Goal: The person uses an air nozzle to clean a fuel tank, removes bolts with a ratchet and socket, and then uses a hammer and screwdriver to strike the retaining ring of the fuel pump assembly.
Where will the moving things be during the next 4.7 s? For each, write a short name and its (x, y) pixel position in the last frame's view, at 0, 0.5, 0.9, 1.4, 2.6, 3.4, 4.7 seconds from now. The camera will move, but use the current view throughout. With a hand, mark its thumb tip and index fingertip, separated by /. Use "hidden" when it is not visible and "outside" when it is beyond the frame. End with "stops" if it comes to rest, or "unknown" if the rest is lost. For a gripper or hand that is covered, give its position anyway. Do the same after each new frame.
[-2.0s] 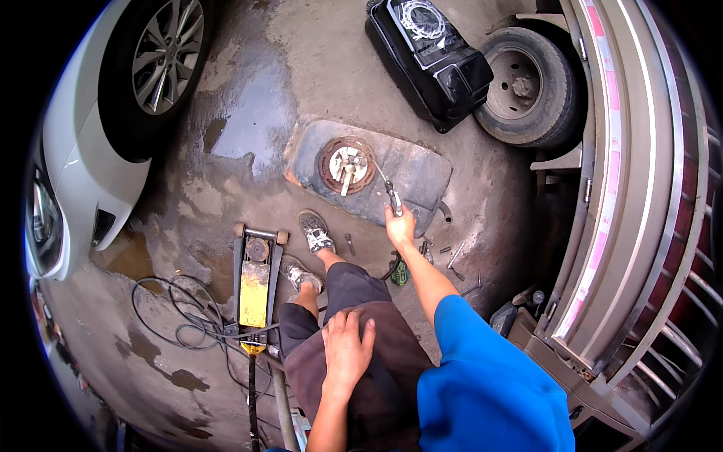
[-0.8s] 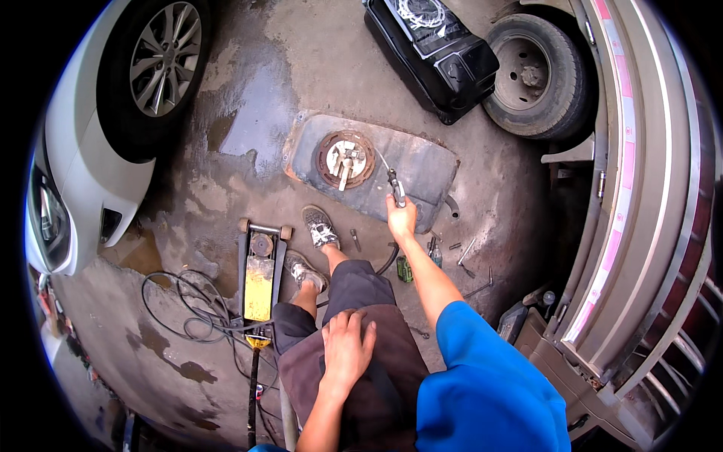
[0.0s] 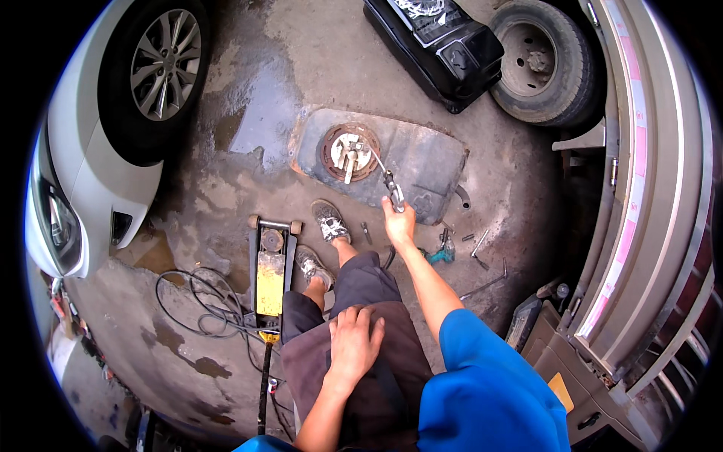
metal air blow gun: (393, 190) (371, 202) (408, 272) hidden (432, 342) (405, 305) (408, 316)
left hand: (381, 324)/(373, 310) (365, 342)/(357, 327) (268, 366)/(272, 359) (273, 393)/(277, 392) (266, 386)/(267, 386) (477, 363)/(481, 359) (349, 225)/(344, 219)
right hand: (385, 200)/(387, 208) (367, 213)/(373, 213) (397, 285)/(404, 287) (378, 353)/(385, 352) (428, 350)/(432, 351) (404, 313)/(409, 318) (436, 320)/(432, 322)

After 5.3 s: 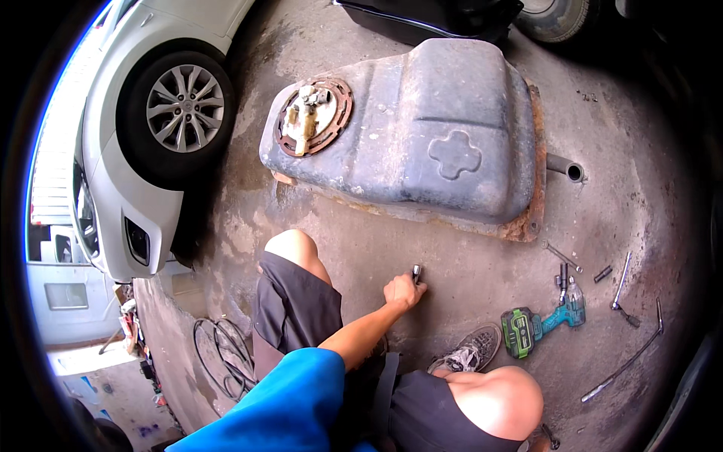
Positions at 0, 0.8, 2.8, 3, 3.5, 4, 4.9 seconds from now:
chrome socket extension bar: (416, 277) (394, 206) (316, 156) (317, 158) (317, 161) (230, 176) (248, 167)
chrome ratchet wrench: (544, 437) hidden (366, 198) (357, 223) (361, 210) (433, 199) (485, 180)
left hand: (422, 286)/(411, 284) (440, 206)/(420, 202) (356, 165)/(351, 156) (357, 166)/(352, 156) (357, 164)/(352, 155) (246, 154)/(259, 152) (261, 164)/(269, 172)
right hand: (541, 428)/(537, 431) (608, 358)/(600, 359) (372, 215)/(380, 194) (366, 220)/(367, 195) (365, 224)/(362, 197) (434, 201)/(429, 186) (468, 181)/(482, 145)

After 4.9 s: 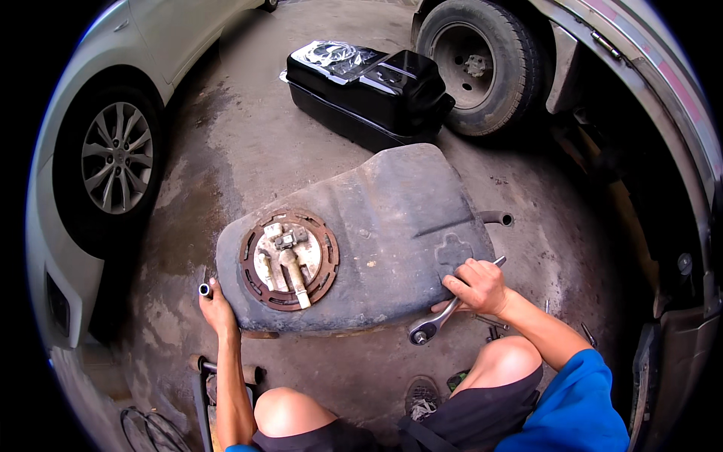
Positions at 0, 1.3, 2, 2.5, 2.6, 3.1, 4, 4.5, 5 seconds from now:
chrome socket extension bar: (206, 286) (234, 274) (357, 241) (354, 232) (352, 234) (352, 237) stops
chrome ratchet wrench: (454, 304) (424, 267) (434, 256) (431, 265) (428, 271) (419, 275) (451, 288) (439, 300) (395, 298)
left hand: (212, 278)/(218, 284) (254, 270)/(261, 267) (367, 263)/(365, 255) (364, 244)/(361, 238) stops
right hand: (439, 305)/(452, 280) (426, 236)/(419, 261) (443, 235)/(432, 264) (437, 252)/(424, 279) (435, 255)/(420, 281) (431, 269)/(410, 286) (461, 275)/(438, 291) (433, 280)/(409, 297) (405, 279)/(387, 304)

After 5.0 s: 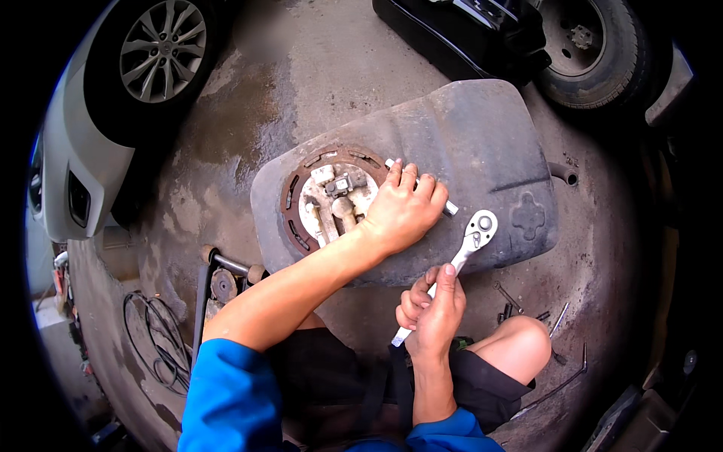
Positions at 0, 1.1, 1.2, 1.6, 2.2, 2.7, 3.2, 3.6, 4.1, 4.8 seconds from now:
chrome socket extension bar: (421, 186) (425, 188) (418, 182) (426, 184) (355, 114) (249, 199) (278, 182) (281, 183) (249, 160) (257, 185)
chrome ratchet wrench: (448, 273) (476, 276) (519, 300) (519, 309) (484, 305) (430, 314) (341, 136) (260, 118) (260, 109) (262, 169)
left hand: (430, 196)/(433, 181) (429, 205)/(433, 190) (427, 199)/(431, 185) (429, 198)/(435, 183) (363, 128)/(358, 121) (240, 188)/(253, 181) (273, 165)/(284, 170) (279, 164)/(289, 167) (255, 172)/(261, 163) (259, 200)/(266, 172)
right hand: (466, 259)/(438, 276) (491, 268)/(460, 282) (535, 291)/(507, 292) (529, 289)/(500, 292) (495, 293)/(467, 305) (431, 312)/(406, 316) (332, 174)/(355, 171) (259, 126)/(286, 109) (254, 121)/(288, 131) (250, 204)/(272, 193)

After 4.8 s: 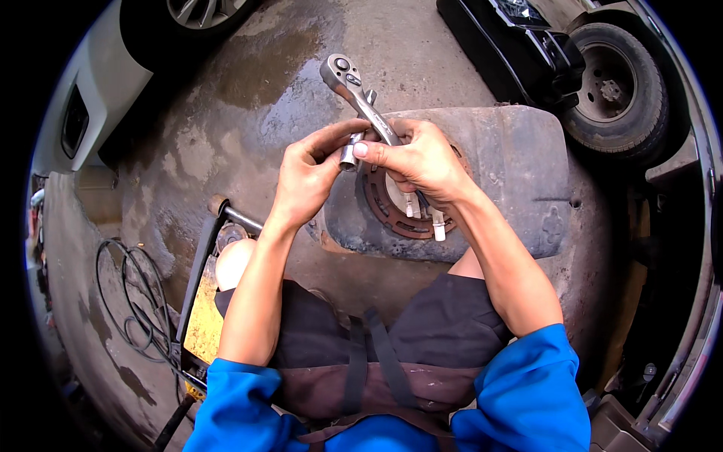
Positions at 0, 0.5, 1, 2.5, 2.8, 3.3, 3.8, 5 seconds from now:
chrome socket extension bar: (357, 136) (344, 137) (343, 148) (355, 149) stops
chrome ratchet wrench: (378, 122) (414, 107) (422, 106) (403, 89) outside (363, 36) (385, 78) (372, 26)
left hand: (349, 152)/(363, 126) (350, 145)/(336, 134) (354, 156)/(340, 143) (361, 159)/(354, 145) (367, 159)/(359, 144) (363, 158)/(356, 146) stops
right hand: (360, 152)/(371, 149) (397, 122)/(400, 125) (417, 116)/(411, 128) (409, 81)/(416, 73) (395, 3)/outside (379, 52)/(387, 42) (384, 60)/(394, 54) (370, 15)/(382, 10)

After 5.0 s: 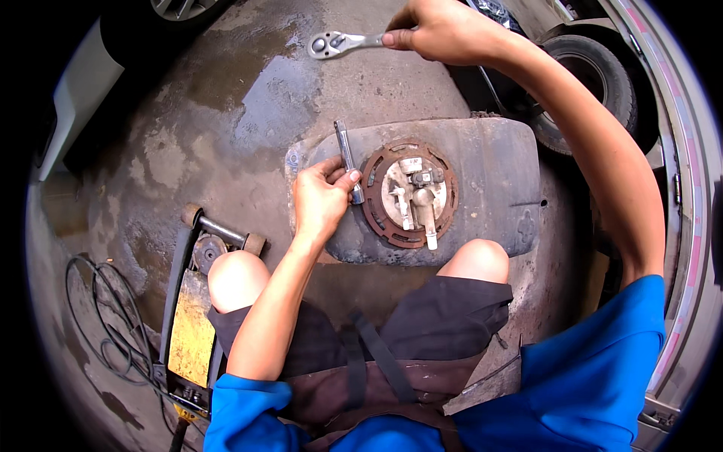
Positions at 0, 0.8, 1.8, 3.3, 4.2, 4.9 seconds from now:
chrome socket extension bar: (348, 163) (353, 165) (340, 164) (441, 141) (473, 193) (472, 193)
chrome ratchet wrench: (382, 40) (387, 4) (347, 72) (542, 278) (492, 251) (503, 261)
left hand: (355, 170)/(345, 158) (361, 175)/(350, 161) (353, 173)/(343, 159) (460, 141)/(445, 141) (473, 200)/(470, 188) (472, 198)/(470, 189)
right hand: (385, 29)/(393, 24) (396, 14)/(409, 11) (372, 78)/(373, 71) (554, 273)/(533, 279) (494, 255)/(474, 252) (510, 271)/(488, 264)

